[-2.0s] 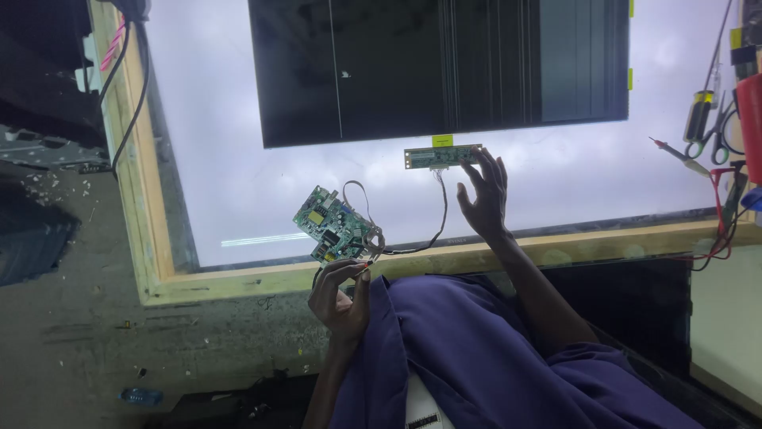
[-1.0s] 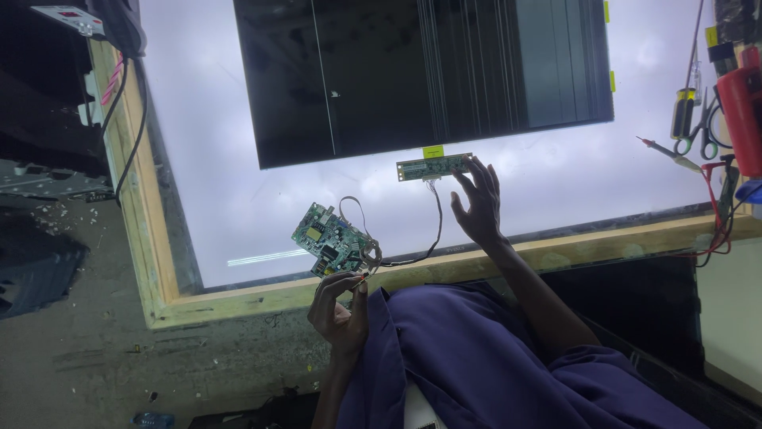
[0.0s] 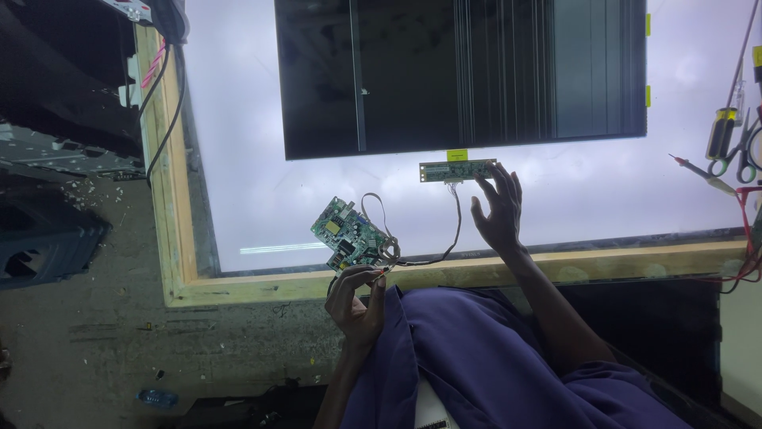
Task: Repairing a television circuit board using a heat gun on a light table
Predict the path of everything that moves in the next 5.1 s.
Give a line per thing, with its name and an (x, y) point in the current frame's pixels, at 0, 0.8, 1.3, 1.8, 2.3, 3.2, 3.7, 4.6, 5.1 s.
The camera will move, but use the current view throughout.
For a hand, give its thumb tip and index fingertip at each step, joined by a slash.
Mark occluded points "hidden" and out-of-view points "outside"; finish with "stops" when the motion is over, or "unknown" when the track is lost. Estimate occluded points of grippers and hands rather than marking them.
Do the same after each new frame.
thin ribbon cable with small connector: (391, 245) (400, 246) stops

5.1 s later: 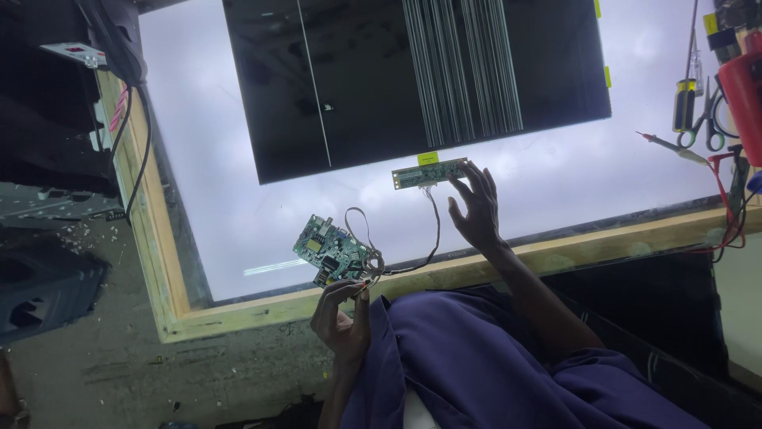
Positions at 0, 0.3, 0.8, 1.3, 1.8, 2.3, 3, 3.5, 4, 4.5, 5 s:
thin ribbon cable with small connector: (374, 260) (369, 260) (364, 259) stops
right hand: (452, 197)/(449, 175) (433, 191)/(432, 167) (429, 191)/(427, 161) (428, 189)/(425, 161) (427, 188)/(425, 160) (426, 188)/(425, 159) (425, 188)/(424, 158) (427, 188)/(426, 163) (425, 189)/(421, 169) stops

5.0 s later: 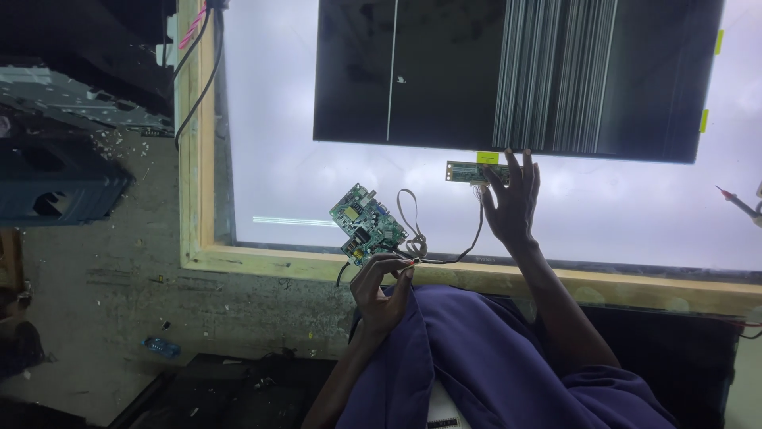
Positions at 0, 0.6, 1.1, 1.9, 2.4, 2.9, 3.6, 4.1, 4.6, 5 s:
thin ribbon cable with small connector: (417, 242) (410, 243) (411, 228) (448, 188) (455, 213) stops
left hand: (413, 262)/(412, 261) (415, 262)/(412, 262) (419, 245)/(417, 244) (473, 215)/(474, 201) (481, 166)/(472, 154) (481, 164)/(469, 160) stops
right hand: (484, 187)/(484, 169) (487, 185)/(486, 169) (486, 184)/(483, 168) (495, 172)/(500, 168) (486, 160)/(500, 165) (501, 162)/(514, 167) (501, 162)/(512, 167) (499, 162)/(512, 169) (505, 163)/(514, 168) (506, 156)/(517, 163)

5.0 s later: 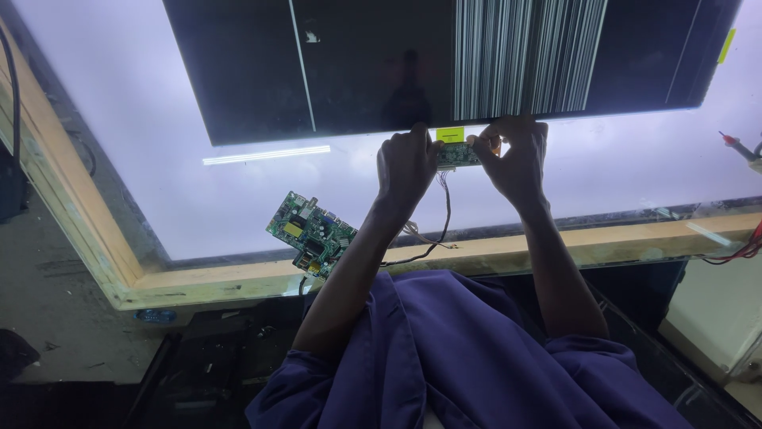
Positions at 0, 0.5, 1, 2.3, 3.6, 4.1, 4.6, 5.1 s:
left hand: (441, 147)/(424, 149) (442, 142)/(423, 151) (445, 142)/(426, 153) (446, 144)/(427, 153) (419, 179)/(423, 153) (419, 173)/(422, 151) (418, 165)/(428, 143) (451, 152)/(452, 142)
right hand: (469, 139)/(484, 147) (462, 159)/(460, 133) (468, 155)/(463, 132) (458, 164)/(457, 141) (476, 168)/(477, 148) (475, 168)/(482, 146) stops

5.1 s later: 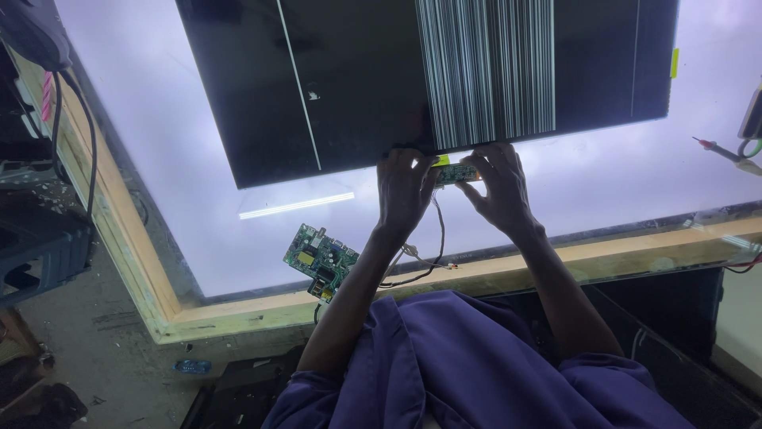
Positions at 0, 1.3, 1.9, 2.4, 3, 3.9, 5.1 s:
left hand: (435, 172)/(434, 164) (431, 185)/(440, 169) (431, 187)/(443, 171) (432, 189)/(443, 173) (434, 188)/(444, 169) (427, 198)/(437, 176) (430, 196)/(439, 166)

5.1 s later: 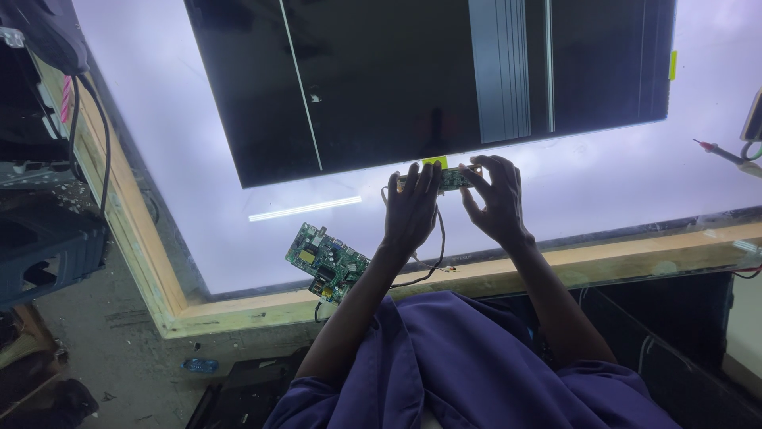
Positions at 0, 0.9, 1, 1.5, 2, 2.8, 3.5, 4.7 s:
narrow green circuit board: (444, 180) (443, 181) (444, 180) (442, 181) (444, 180) (440, 180) (437, 182) (428, 175)
left hand: (429, 196)/(438, 166) (431, 199)/(437, 168) (430, 199)/(436, 168) (431, 202)/(436, 173) (430, 201)/(436, 169) (426, 191)/(432, 162) (415, 190)/(420, 167) (410, 194)/(411, 161)
right hand: (466, 186)/(459, 169) (464, 187)/(458, 171) (464, 187)/(457, 171) (465, 188)/(457, 172) (465, 186)/(457, 170) (464, 187)/(457, 170) (466, 187)/(458, 170) (451, 173)/(446, 165)

